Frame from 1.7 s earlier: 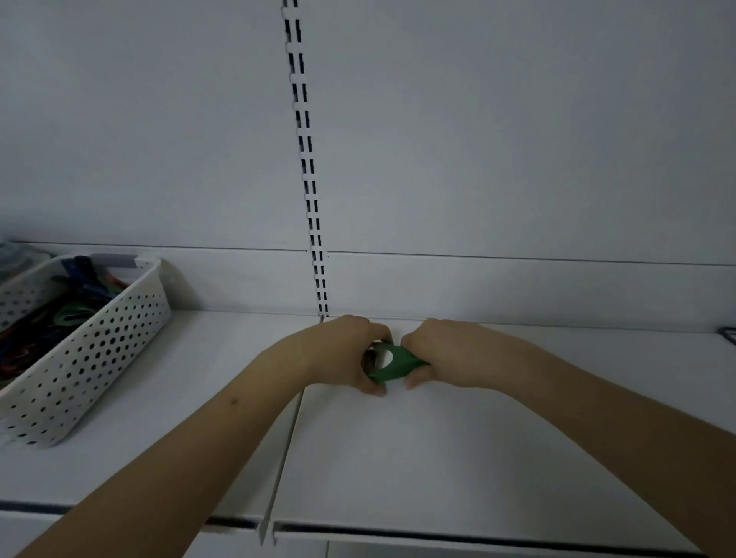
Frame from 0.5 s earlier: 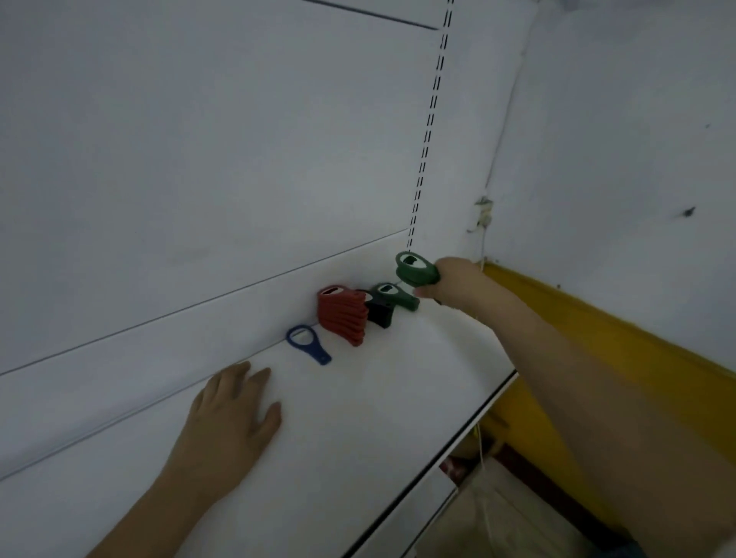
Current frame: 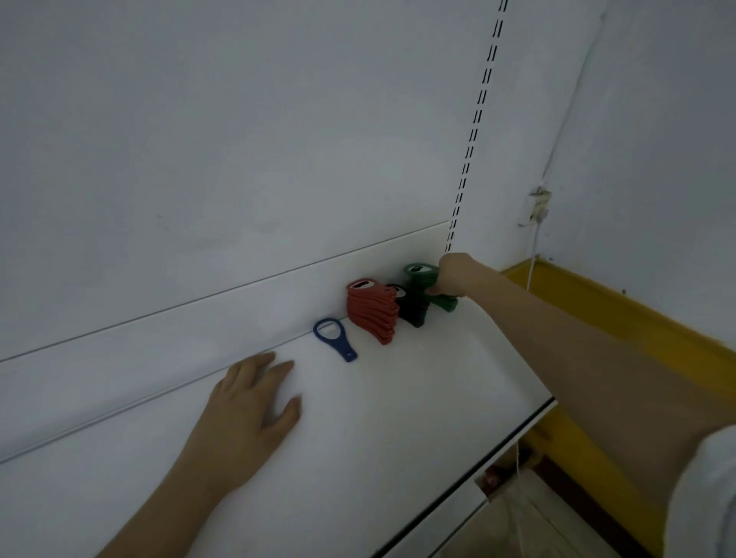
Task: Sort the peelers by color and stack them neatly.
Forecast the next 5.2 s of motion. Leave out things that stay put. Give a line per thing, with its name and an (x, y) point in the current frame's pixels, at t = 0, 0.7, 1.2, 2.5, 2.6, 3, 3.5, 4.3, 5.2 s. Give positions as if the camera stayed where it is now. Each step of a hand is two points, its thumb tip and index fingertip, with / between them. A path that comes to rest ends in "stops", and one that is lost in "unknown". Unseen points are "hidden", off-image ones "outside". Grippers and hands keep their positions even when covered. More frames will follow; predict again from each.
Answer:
stack of green openers: (424, 274) (436, 282) (436, 283) hidden hidden hidden hidden hidden hidden
left hand: (299, 399)/(290, 363) (297, 398)/(291, 362) (296, 398)/(292, 364) (275, 405)/(277, 371) (205, 417)/(209, 382) unknown
right hand: (423, 289)/(448, 283) (415, 293)/(440, 266) (410, 284)/(437, 266) (237, 196)/(242, 201) (79, 248)/(87, 240) unknown

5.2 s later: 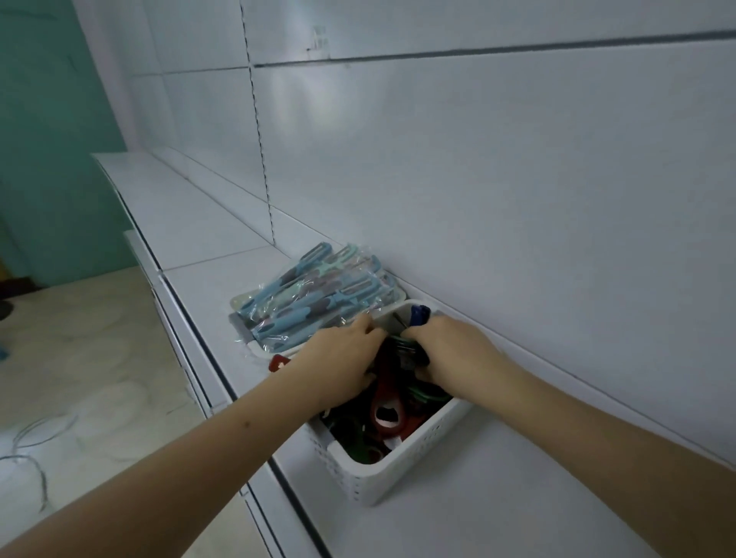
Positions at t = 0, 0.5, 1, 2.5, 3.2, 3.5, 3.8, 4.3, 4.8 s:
bunch of mixed-color openers: (398, 352) (396, 330) (533, 292) hidden hidden hidden hidden hidden hidden
stack of black openers: hidden hidden hidden outside (504, 482) (545, 500) (606, 518) outside (549, 528)
left hand: (377, 364)/(385, 329) (374, 321)/(390, 317) (480, 252)/(516, 249) outside/(533, 545) (514, 476)/(533, 472) (557, 469)/(577, 505) (621, 498)/(652, 509) (646, 541)/outside (579, 507)/(601, 498)
right hand: (412, 363)/(408, 345) (404, 343)/(395, 325) (532, 316)/(539, 313) (676, 551)/(710, 544) outside outside outside outside/(678, 542) outside

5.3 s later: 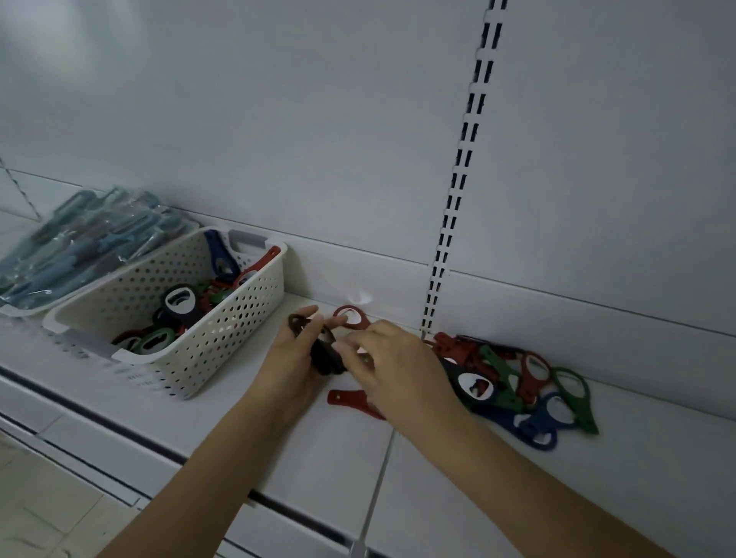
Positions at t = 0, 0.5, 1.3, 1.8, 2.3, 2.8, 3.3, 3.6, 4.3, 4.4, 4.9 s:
stack of black openers: (319, 347) (384, 327) (381, 340) (382, 343) (378, 337) (355, 340) (380, 341) (439, 349) (421, 352) (421, 352) (434, 343)
black opener: (470, 384) (493, 367) (400, 325) hidden hidden hidden hidden hidden hidden hidden hidden
black opener: (489, 344) (489, 344) (478, 329) (486, 308) (385, 326) hidden hidden hidden hidden hidden hidden
black opener: hidden hidden hidden hidden hidden hidden hidden hidden (487, 390) (476, 395) (534, 370)
left hand: (320, 313)/(325, 306) (400, 289)/(412, 295) (405, 323)/(403, 310) (399, 333)/(416, 336) (396, 319)/(401, 306) (378, 319)/(380, 310) (404, 326)/(411, 316) (464, 336)/(471, 327) (446, 337)/(453, 325) (445, 336)/(452, 324) (443, 317)/(452, 309)
right hand: (338, 349)/(346, 345) (483, 387)/(471, 350) (496, 316)/(503, 318) (496, 299)/(498, 301) (431, 309)/(434, 311) (445, 370)/(457, 364) (543, 416)/(550, 395) (491, 416)/(490, 362) (487, 417)/(487, 367) (472, 410)/(474, 381) (542, 338)/(542, 343)

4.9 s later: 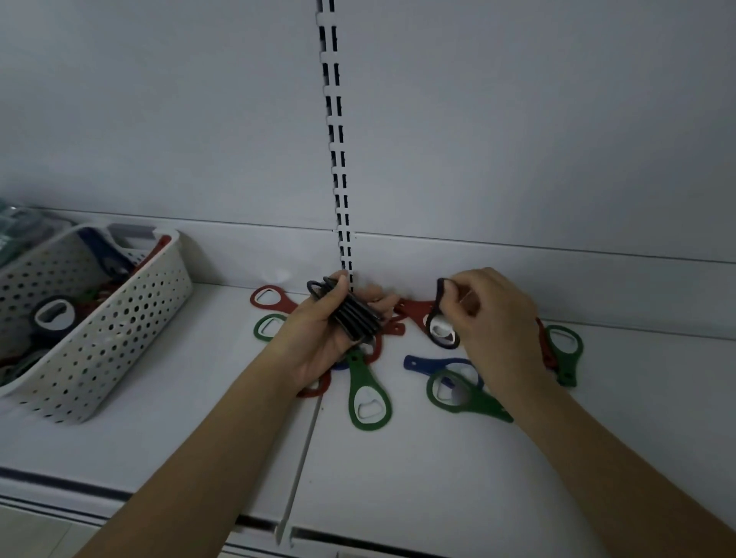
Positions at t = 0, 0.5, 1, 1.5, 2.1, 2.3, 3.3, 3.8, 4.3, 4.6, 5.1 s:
stack of black openers: (348, 309) (352, 311) (367, 317) (398, 312) (617, 376) outside outside outside outside outside outside
black opener: (443, 319) (363, 316) hidden hidden hidden hidden hidden hidden hidden hidden hidden
left hand: (352, 282)/(364, 272) (350, 278)/(360, 271) (370, 285)/(380, 280) (390, 263)/(394, 271) (516, 354)/(527, 353) (653, 441)/(670, 420) outside outside outside outside outside
right hand: (447, 286)/(448, 291) (388, 325)/(382, 316) (366, 346)/(378, 383) (387, 346)/(385, 342) (602, 414)/(603, 410) outside outside outside outside outside outside

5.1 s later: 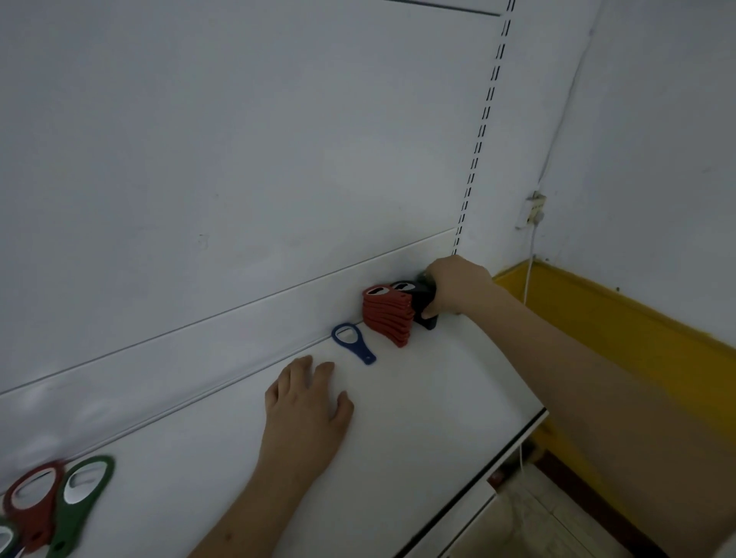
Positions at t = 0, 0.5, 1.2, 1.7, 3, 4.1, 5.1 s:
stack of green openers: hidden hidden (31, 553) outside hidden hidden outside
left hand: (343, 394)/(328, 369) (320, 444)/(320, 406) outside outside unknown
right hand: (422, 317)/(435, 288) (290, 260)/(300, 233) outside/(3, 551) outside unknown

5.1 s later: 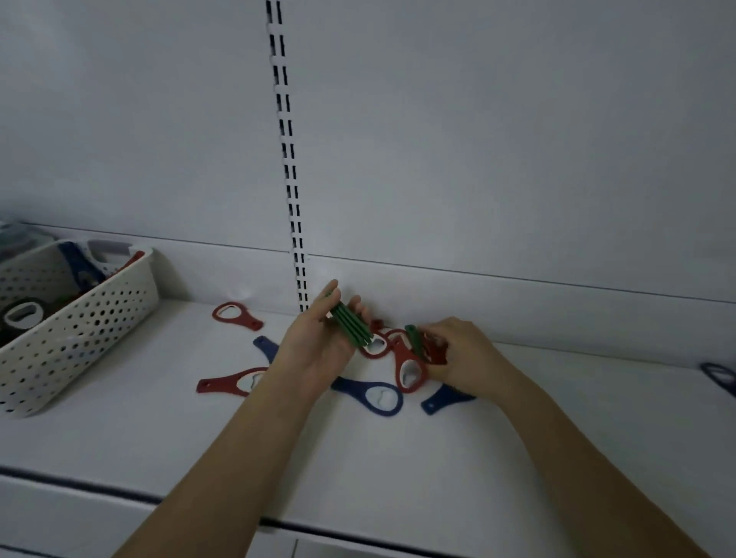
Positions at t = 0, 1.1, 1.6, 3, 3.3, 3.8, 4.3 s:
stack of green openers: (351, 324) (384, 377) (382, 354) (544, 350) outside outside outside
left hand: (347, 295)/(346, 283) (399, 333)/(419, 325) (399, 330)/(399, 310) (486, 308)/(501, 309) (663, 429)/(679, 420) (724, 428)/(696, 398) (734, 431)/(691, 406)
right hand: (410, 368)/(412, 342) (424, 323)/(421, 319) (415, 321)/(428, 339) (548, 389)/(585, 389) outside outside outside

